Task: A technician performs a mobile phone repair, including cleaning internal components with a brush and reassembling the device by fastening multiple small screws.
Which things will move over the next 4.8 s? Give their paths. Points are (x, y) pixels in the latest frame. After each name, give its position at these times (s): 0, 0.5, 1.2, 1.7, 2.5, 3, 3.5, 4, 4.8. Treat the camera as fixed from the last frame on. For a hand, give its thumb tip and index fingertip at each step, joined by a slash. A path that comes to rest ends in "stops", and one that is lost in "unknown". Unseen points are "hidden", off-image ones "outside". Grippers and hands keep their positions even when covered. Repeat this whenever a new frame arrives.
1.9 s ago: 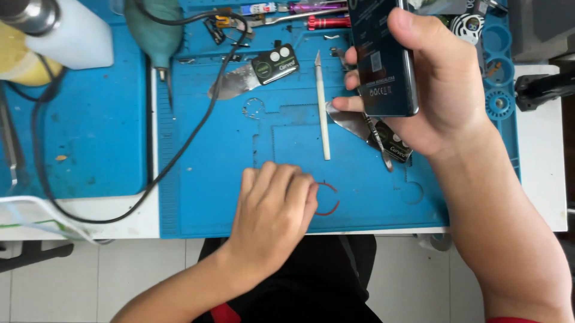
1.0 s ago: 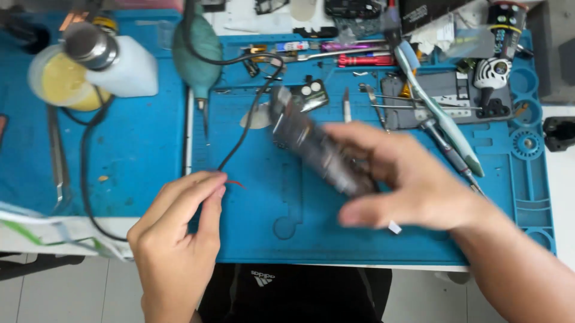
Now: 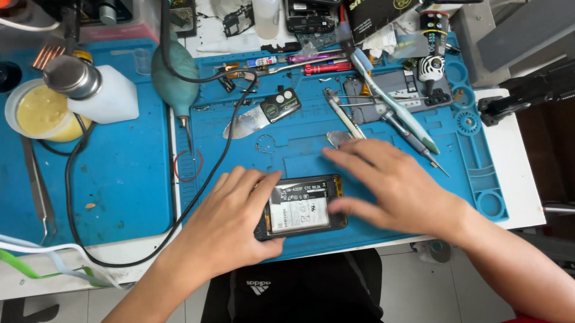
black smartphone with exposed battery: (296, 206) (310, 200) (252, 219) (308, 216) (304, 197) (292, 202) stops
flat black printed box: (382, 13) (382, 13) (419, 30) (302, 182) (305, 168) (290, 168) stops
grey precision screwdriver: (411, 140) (411, 140) (411, 140) (411, 140) (411, 140) (416, 123) (421, 109) (384, 100) (373, 95)
white-handled craft knife: (344, 118) (352, 122) (340, 133) stops
black-handled curved pry blade: (340, 139) (358, 133) (344, 122) stops
slim metal spudger: (347, 115) (357, 122) (360, 126) stops
left hand: (284, 241)/(277, 174) (305, 237)/(295, 171) (246, 260)/(220, 194) (300, 244)/(292, 185) (297, 237)/(284, 170) (257, 147)/(262, 132) (266, 141)/(263, 146) (266, 139)/(263, 140) (278, 149)/(273, 152)
right hand: (332, 211)/(325, 152) (368, 152)/(366, 142) (446, 28)/outside (359, 172)/(332, 162) (356, 231)/(342, 147) (409, 136)/(420, 134) (409, 101)/(404, 93) (394, 82)/(384, 81) (369, 120)/(368, 78)

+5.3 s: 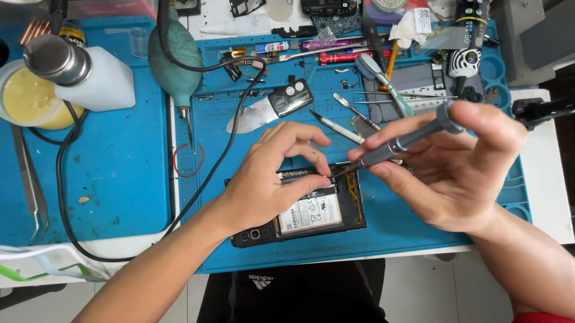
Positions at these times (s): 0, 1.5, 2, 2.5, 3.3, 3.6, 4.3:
grey precision screwdriver: (402, 143) (362, 155) (369, 158) (362, 168) (375, 169) (368, 168) (402, 134)
left hand: (331, 181)/(326, 146) (327, 173)/(344, 136) (298, 149)/(306, 103) (268, 129)/(254, 92) (264, 125)/(247, 91) (265, 122)/(258, 97) (286, 131)/(279, 136)
right hand: (378, 168)/(457, 109) (348, 202)/(375, 144) (379, 166)/(377, 159) (371, 171)/(369, 173) (379, 173)/(383, 194) (367, 173)/(378, 166) (391, 152)/(444, 104)

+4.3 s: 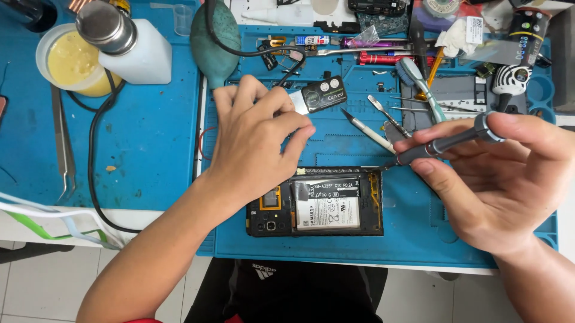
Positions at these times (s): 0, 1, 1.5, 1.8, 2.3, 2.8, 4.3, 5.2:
grey precision screwdriver: (440, 145) (463, 154) (445, 186) (435, 187) (408, 170) (416, 162) (425, 161) (468, 154)
left hand: (315, 127)/(307, 131) (352, 180)/(356, 176) (361, 199)/(359, 169) (358, 196)/(358, 167) (350, 183)/(377, 163) (342, 178)/(382, 150) (309, 139)/(305, 137) (351, 192)/(355, 184)
right hand: (423, 162)/(495, 119) (439, 171)/(539, 129) (427, 201)/(516, 169) (415, 200)/(490, 170) (399, 186)/(432, 162) (391, 190)/(446, 148) (419, 187)/(465, 147) (441, 181)/(545, 122)

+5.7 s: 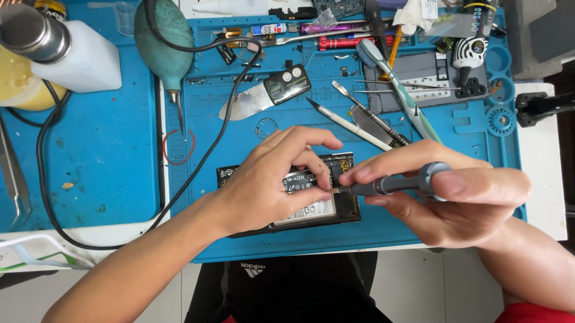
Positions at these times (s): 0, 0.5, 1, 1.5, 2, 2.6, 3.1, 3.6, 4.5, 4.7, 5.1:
grey precision screwdriver: (395, 184) (373, 190) (373, 169) (377, 177) (391, 175) (387, 191) (367, 177) (426, 155) (421, 195) (418, 197) (405, 199)
left hand: (333, 198)/(337, 151) (334, 199)/(339, 149) (331, 188)/(352, 150) (326, 177)/(342, 121) (262, 131)/(265, 130) (269, 135)/(273, 141) (242, 134)/(269, 139) (330, 176)/(326, 163) (343, 189)/(340, 158) (340, 187)/(340, 155) (336, 188)/(341, 152)
right hand: (395, 201)/(433, 183) (361, 224)/(390, 198) (376, 188)/(389, 164) (395, 228)/(397, 175) (413, 183)/(408, 180) (407, 201)/(377, 188) (374, 187)/(381, 175) (415, 177)/(490, 135) (405, 203)/(398, 188) (394, 200)/(469, 204) (371, 209)/(407, 201)

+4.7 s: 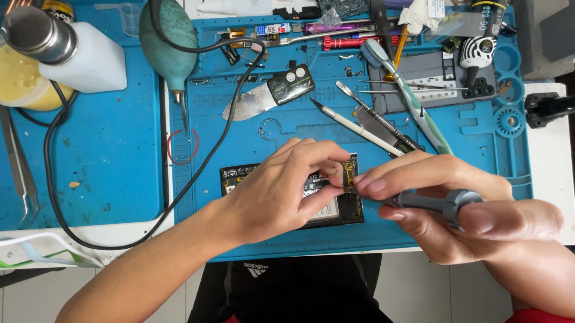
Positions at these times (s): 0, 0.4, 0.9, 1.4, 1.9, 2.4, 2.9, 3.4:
grey precision screwdriver: (420, 202) (408, 204) (378, 199) (374, 202) (391, 197) (403, 201) (383, 194) (448, 200)
left hand: (342, 189)/(342, 158) (338, 191)/(344, 154) (341, 201)/(352, 165) (327, 193)/(356, 170) (270, 128)/(279, 102) (272, 132)/(269, 130) (266, 129)/(253, 141) (298, 164)/(291, 170)
right hand: (397, 204)/(473, 212) (373, 213)/(409, 206) (375, 214)/(392, 212) (368, 211)/(377, 215) (417, 223)/(422, 206) (430, 210)/(378, 203) (380, 212)/(393, 195) (441, 203)/(527, 197)

